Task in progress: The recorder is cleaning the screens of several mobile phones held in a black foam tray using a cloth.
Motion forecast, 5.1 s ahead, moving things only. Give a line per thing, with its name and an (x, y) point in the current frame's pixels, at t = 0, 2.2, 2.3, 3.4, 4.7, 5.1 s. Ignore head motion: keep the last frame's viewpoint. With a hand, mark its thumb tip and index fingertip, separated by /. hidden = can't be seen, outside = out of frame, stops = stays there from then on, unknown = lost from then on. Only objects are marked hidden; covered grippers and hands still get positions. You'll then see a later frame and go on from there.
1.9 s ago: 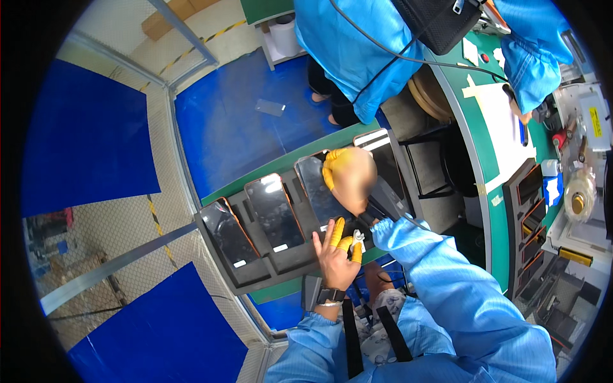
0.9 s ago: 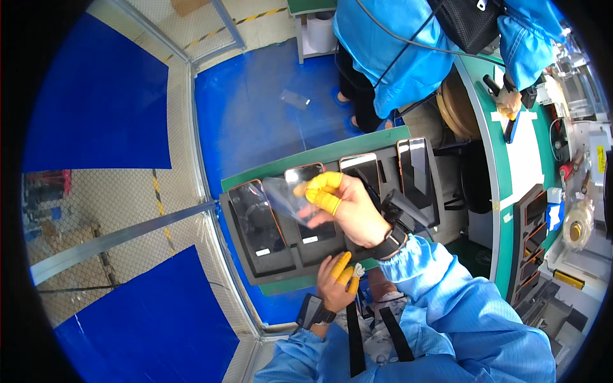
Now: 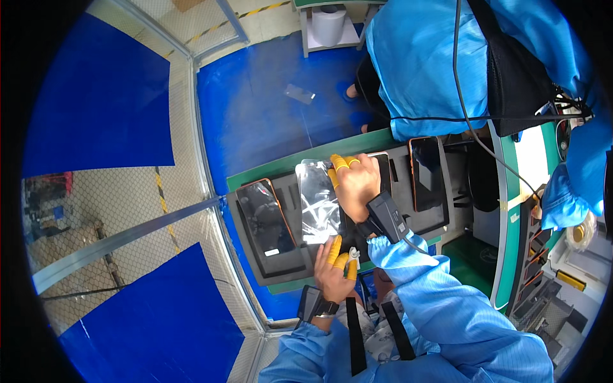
small white cloth: (353, 254) hidden hidden (446, 272) (440, 229) (432, 158)
clear protective films: (318, 199) (249, 256) (248, 268) hidden hidden hidden
left hand: (351, 259)/(348, 254) (313, 268)/(307, 261) (313, 270)/(308, 262) (448, 271)/(446, 262) (440, 235)/(434, 220) (406, 222)/(400, 208)
right hand: (338, 177)/(338, 172) (264, 251)/(253, 245) (266, 267)/(254, 263) (512, 316)/(517, 318) (447, 238)/(445, 225) (441, 162)/(439, 151)

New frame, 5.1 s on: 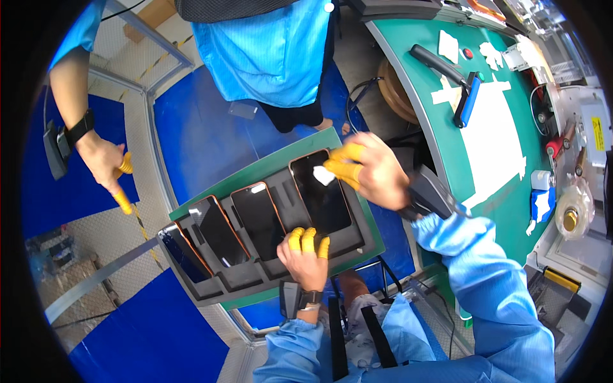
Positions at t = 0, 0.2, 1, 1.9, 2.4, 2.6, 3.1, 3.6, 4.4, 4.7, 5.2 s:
small white cloth: (323, 175) (294, 163) (322, 180) (299, 164) (335, 236) (341, 217) (324, 216) (261, 191) (269, 241) (237, 183) (280, 257)
orange-edged black phone: (260, 221) (260, 221) (260, 221) (260, 221) (260, 221) (260, 221) (260, 221) (272, 218) (266, 206) (271, 216) (266, 210)
orange-edged black phone: (320, 193) (320, 193) (320, 193) (323, 197) (320, 188) (316, 190) (307, 195) stops
left hand: (325, 241)/(310, 230) (331, 239)/(318, 231) (330, 236)/(321, 232) (334, 235)/(291, 221) (335, 238)/(307, 212) (332, 237)/(305, 213) (336, 235)/(301, 213) (294, 260)/(260, 249) (291, 253)/(260, 245) (291, 252)/(256, 244) (287, 255)/(257, 242)
right hand: (339, 177)/(329, 166) (314, 163)/(300, 158) (341, 190)/(339, 183) (313, 169)/(309, 163) (351, 239)/(352, 233) (352, 214)/(342, 210) (333, 208)/(326, 209) (270, 189)/(260, 191) (284, 246)/(277, 238) (248, 178)/(248, 178) (296, 260)/(290, 253)

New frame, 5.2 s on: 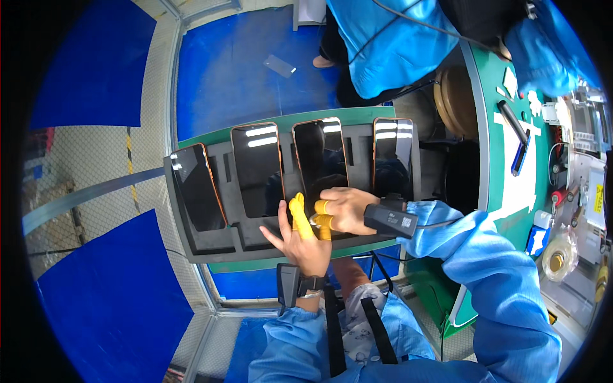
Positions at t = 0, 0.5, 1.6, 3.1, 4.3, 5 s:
small white cloth: (315, 221) (341, 183) (272, 135) (263, 141) (198, 155) (224, 227)
orange-edged black phone: (198, 188) (198, 188) (198, 188) (198, 188) (208, 192) (216, 183)
orange-edged black phone: (259, 170) (259, 170) (256, 171) (231, 164) (161, 202) (161, 202)
orange-edged black phone: (322, 163) (328, 162) (312, 171) stops
left hand: (320, 222)/(295, 198) (334, 219)/(310, 190) (295, 218)/(253, 208) (290, 222)/(241, 207) (246, 220)/(190, 222) (245, 219)/(199, 222)
right hand: (333, 229)/(328, 220) (361, 183)/(349, 179) (290, 132)/(286, 130) (285, 130)/(277, 124) (207, 139)/(207, 136) (238, 226)/(227, 218)

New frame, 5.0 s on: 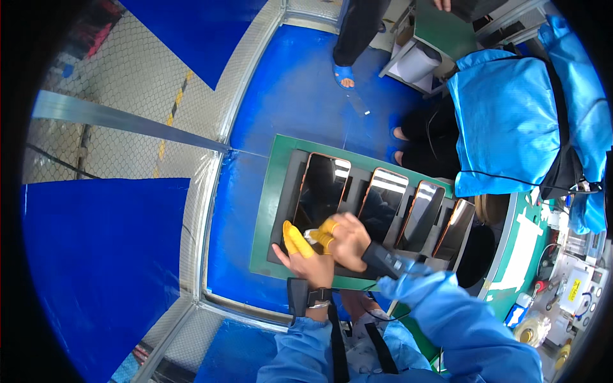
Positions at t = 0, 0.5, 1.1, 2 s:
small white cloth: (310, 236) (315, 209) (321, 165) (431, 203)
orange-edged black phone: (322, 193) (325, 155) (319, 196) (310, 199)
left hand: (326, 234)/(288, 222) (320, 219)/(277, 196) (331, 230)/(288, 211) (297, 249)/(249, 223)
right hand: (326, 239)/(318, 229) (331, 216)/(326, 209) (330, 168)/(326, 158) (434, 212)/(434, 204)

